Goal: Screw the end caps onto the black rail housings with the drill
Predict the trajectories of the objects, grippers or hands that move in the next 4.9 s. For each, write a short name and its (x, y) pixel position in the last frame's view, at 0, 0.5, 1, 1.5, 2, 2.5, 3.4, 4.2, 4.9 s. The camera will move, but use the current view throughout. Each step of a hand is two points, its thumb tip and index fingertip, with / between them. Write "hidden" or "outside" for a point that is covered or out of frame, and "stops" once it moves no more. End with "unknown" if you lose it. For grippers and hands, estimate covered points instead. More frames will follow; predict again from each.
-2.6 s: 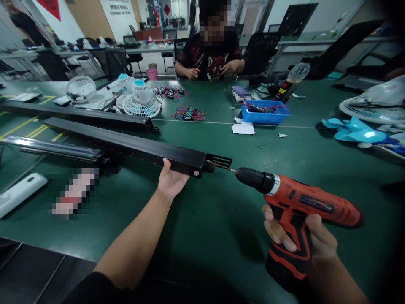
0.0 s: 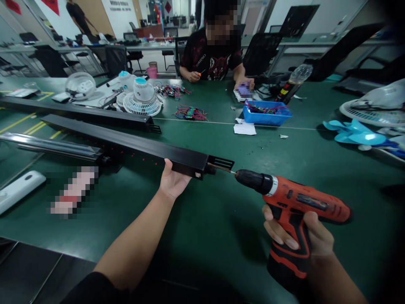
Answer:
orange and black cordless drill: (291, 208) (297, 206) (294, 208) (290, 210) (289, 208) (289, 209) (293, 212) (296, 219) (287, 222)
left hand: (168, 154)/(186, 148) (170, 155)/(187, 151) (171, 156)/(187, 154) (171, 156)/(187, 154) (173, 156)/(187, 155) (175, 156)/(185, 155) (174, 159)/(186, 161) stops
right hand: (309, 212)/(272, 212) (316, 214)/(279, 207) unknown

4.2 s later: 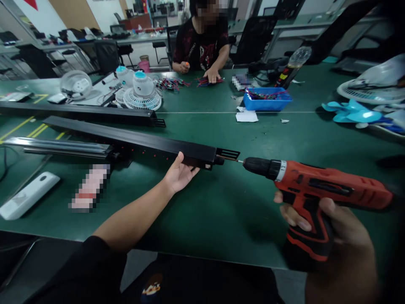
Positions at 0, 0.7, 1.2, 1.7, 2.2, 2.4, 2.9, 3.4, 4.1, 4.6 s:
orange and black cordless drill: (305, 191) (298, 194) (297, 192) (295, 192) (296, 193) stops
right hand: (317, 198)/(290, 186) (315, 203)/(273, 198) (314, 201)/(276, 193) (321, 203)/(272, 194) (312, 203)/(271, 196) (311, 202)/(273, 193) (317, 205)/(266, 193) (308, 204)/(274, 200) (310, 205)/(274, 201) (314, 206)/(275, 201)

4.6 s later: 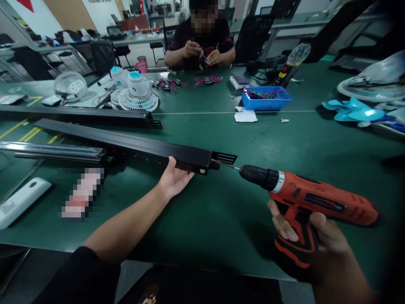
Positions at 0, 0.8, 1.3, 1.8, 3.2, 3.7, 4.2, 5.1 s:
orange and black cordless drill: (299, 203) (306, 205) (316, 208) (317, 209) (327, 206) (328, 206) (315, 197) (300, 199)
left hand: (172, 153)/(190, 151) (176, 160)/(188, 152) (178, 166)/(176, 169) (179, 166)/(181, 163) (178, 165)/(189, 150) (178, 165)/(189, 151) (179, 165)/(189, 150) (182, 160)/(188, 152)
right hand: (317, 218)/(275, 209) (325, 219)/(278, 214) (334, 225)/(282, 217) (334, 226)/(282, 216) (313, 229)/(302, 198) (318, 229)/(305, 187) (328, 223)/(285, 208) (307, 215)/(279, 208)

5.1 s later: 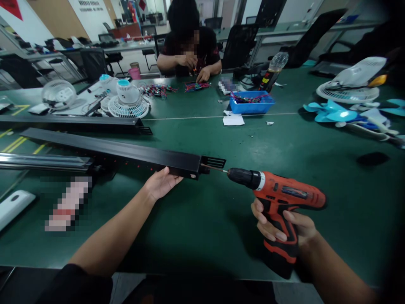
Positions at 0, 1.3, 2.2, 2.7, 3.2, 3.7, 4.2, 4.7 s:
orange and black cordless drill: (278, 200) (270, 196) (266, 198) (267, 197) (268, 198) (265, 196) stops
left hand: (169, 167)/(176, 158) (162, 161)/(173, 158) (161, 160)/(174, 158) (160, 160)/(175, 158) (160, 162)/(173, 158) (161, 161)/(174, 157) (161, 161)/(173, 158) (164, 161)/(174, 157)
right hand: (285, 215)/(261, 210) (273, 207)/(257, 207) (267, 208)/(254, 209) (271, 207)/(252, 205) (275, 211)/(256, 204) (266, 205)/(252, 205) stops

